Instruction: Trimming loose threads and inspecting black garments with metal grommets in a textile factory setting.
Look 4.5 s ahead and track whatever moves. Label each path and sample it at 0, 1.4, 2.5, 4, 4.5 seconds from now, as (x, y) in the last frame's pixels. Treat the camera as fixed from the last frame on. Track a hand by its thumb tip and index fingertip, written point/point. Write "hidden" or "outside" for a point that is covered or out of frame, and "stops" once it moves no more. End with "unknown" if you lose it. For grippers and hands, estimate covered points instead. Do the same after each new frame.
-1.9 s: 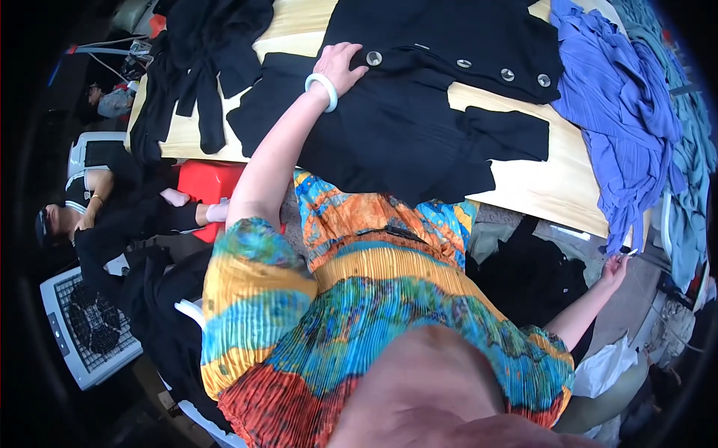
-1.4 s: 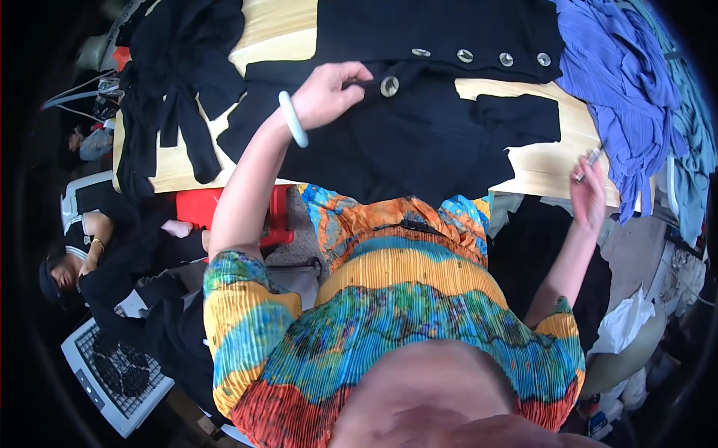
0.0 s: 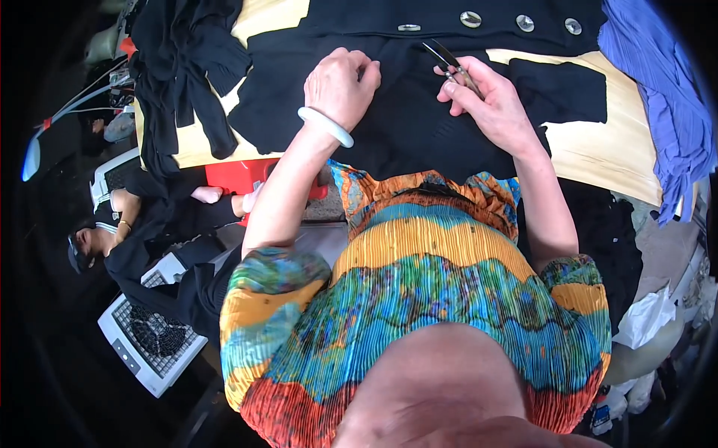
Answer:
metal thread snips: (453, 67) (383, 123) (670, 166) (646, 166) (646, 166)
black buttoned garment: (415, 34) (422, 30) (426, 8) (426, 8) (434, 2)
left hand: (376, 66)/(364, 69) (359, 75)/(362, 81) (237, 96)/(249, 99) outside (382, 80)/(361, 63)
right hand: (449, 85)/(441, 75) (393, 92)/(378, 104) (658, 157)/(665, 157) (546, 57)/(543, 40) (377, 31)/(370, 18)

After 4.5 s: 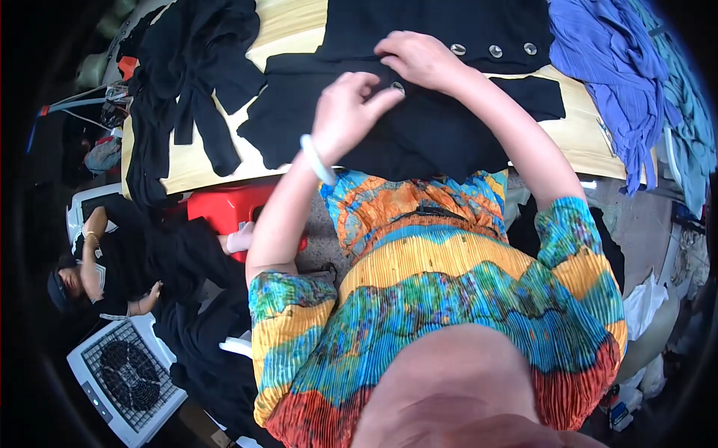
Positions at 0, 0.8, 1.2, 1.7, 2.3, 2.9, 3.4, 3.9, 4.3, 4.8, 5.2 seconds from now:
left hand: (397, 95)/(376, 84) (363, 71)/(368, 71) (369, 63)/(372, 66) (368, 53)/(373, 59) (360, 59)/(363, 65) (371, 74)/(373, 55) (371, 66)/(365, 58) (367, 60)/(360, 51) (366, 55)/(360, 53) (344, 101)/(323, 86) (334, 66)/(327, 65)
right hand: (388, 60)/(382, 50) (384, 46)/(386, 48) (377, 40)/(380, 26) (377, 52)/(373, 42) (370, 71)/(375, 50) (379, 70)/(381, 52) (381, 58)/(382, 44) (376, 59)/(384, 50) (379, 61)/(380, 50) (348, 59)/(351, 43) (332, 34)/(337, 30)

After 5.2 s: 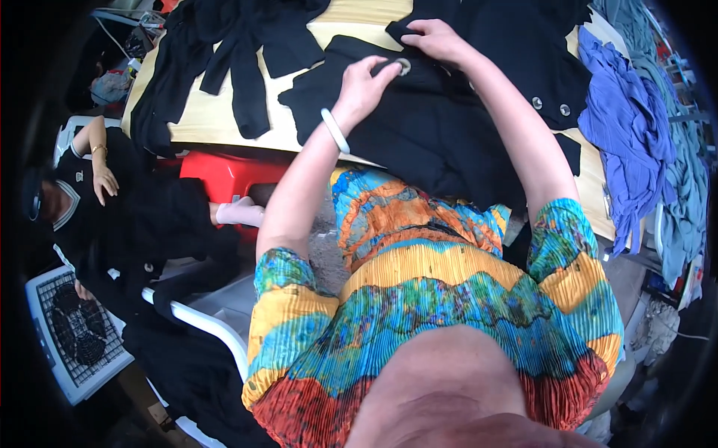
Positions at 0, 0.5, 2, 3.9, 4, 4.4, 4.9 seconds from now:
black buttoned garment: (471, 78) (488, 84) (486, 76) (484, 76) (484, 77) (490, 83) (491, 76)
left hand: (399, 68)/(388, 64) (413, 44)/(411, 50) (410, 53)/(412, 60) (409, 72)/(412, 58) (409, 78)/(411, 62) (414, 76)/(412, 60) (419, 20)/(424, 1)
right hand: (403, 37)/(405, 36) (431, 30)/(446, 41) (414, 74)/(421, 55) (422, 68)/(417, 58) (421, 69)/(415, 59) (429, 67)/(421, 58) (502, 110)/(526, 80)

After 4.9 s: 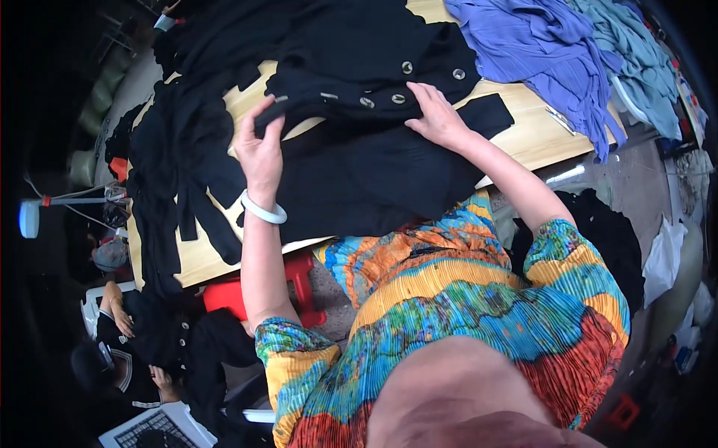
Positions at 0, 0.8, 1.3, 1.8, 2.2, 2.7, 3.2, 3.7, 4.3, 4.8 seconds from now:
black buttoned garment: (370, 106) (385, 112) (464, 46) (597, 203) (594, 295) hidden hidden hidden hidden hidden
black buttoned garment: (353, 50) (348, 35) (317, 9) (356, 69) (387, 77) (421, 90) (397, 38) (388, 67) (395, 147) (386, 152)
left hand: (280, 113)/(274, 96) (373, 64)/(368, 38) outside (287, 37)/(276, 34) (331, 33)/(328, 22) (406, 59)/(401, 46) (333, 77)/(325, 61) (270, 125)/(280, 100) (343, 184)/(338, 172) (341, 199)/(338, 200)
right hand: (408, 121)/(409, 82) (382, 100)/(369, 73) (474, 19)/outside (622, 347)/(634, 340) (661, 287)/(671, 277) (438, 56)/(428, 28) outside (518, 29)/(512, 16) (484, 134)/(481, 121) (506, 119)/(506, 109)

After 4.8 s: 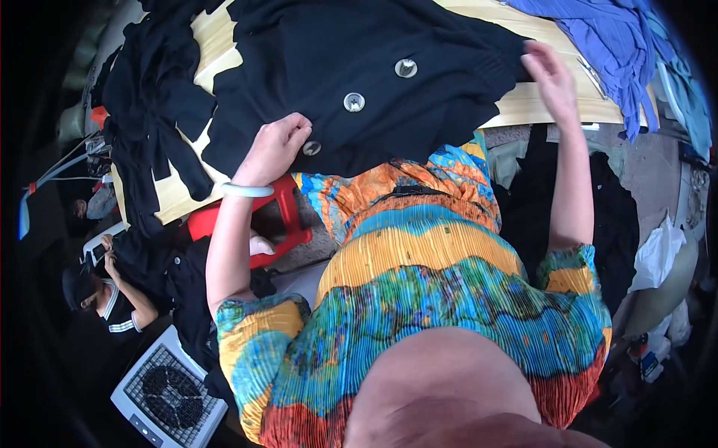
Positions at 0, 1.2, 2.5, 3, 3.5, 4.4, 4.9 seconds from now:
metal thread snips: (591, 76) (581, 76) (428, 41) (424, 43) (440, 36) (464, 61) (456, 84)
left hand: (309, 125)/(307, 125) (416, 60)/(405, 62) (407, 69)/(404, 69) (394, 62)/(394, 69) (423, 87)/(431, 78) (415, 107)/(428, 113) (425, 92)/(428, 81)
right hand: (531, 58)/(534, 46) (577, 74)/(584, 71) (423, 60)/(409, 53) (415, 71)/(418, 71) (423, 62)/(428, 66) (444, 78)/(446, 77) (439, 93)/(443, 87)

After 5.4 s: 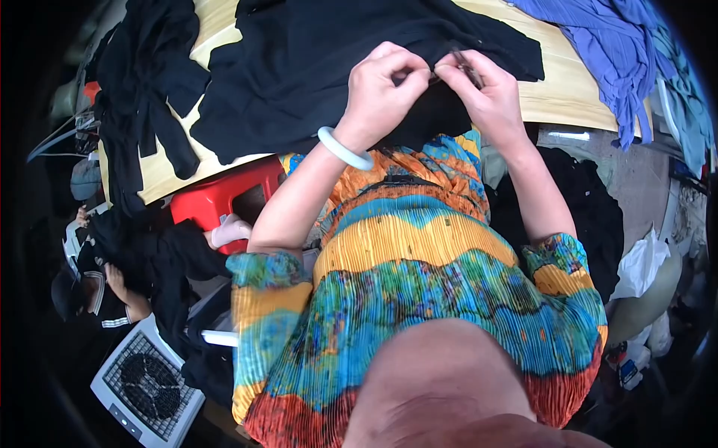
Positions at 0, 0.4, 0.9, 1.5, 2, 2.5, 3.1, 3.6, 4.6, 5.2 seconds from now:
metal thread snips: (467, 68) (436, 120) (436, 107) (438, 98) (481, 84) (418, 70) (391, 63) (399, 61) (390, 54) (412, 47)
black buttoned garment: (353, 65) (356, 65) (350, 65) (351, 64) (360, 69) (350, 75) (344, 79) (340, 86) (331, 81) (335, 71)
left hand: (423, 70)/(424, 69) (412, 64)/(417, 70) (414, 71)/(415, 70) (417, 67)/(418, 66) (265, 39)/(257, 38) (357, 103)/(353, 88) (345, 88)/(339, 85) (365, 108)/(381, 114) (302, 118)/(305, 101) (286, 119)/(286, 109)
right hand: (442, 72)/(443, 68) (446, 104)/(414, 116) (444, 92)/(416, 98) (444, 80)/(420, 86) (486, 72)/(461, 73) (416, 76)/(402, 54) (384, 84)/(369, 65) (384, 88)/(375, 78) (385, 76)/(384, 76) (407, 55)/(405, 46)

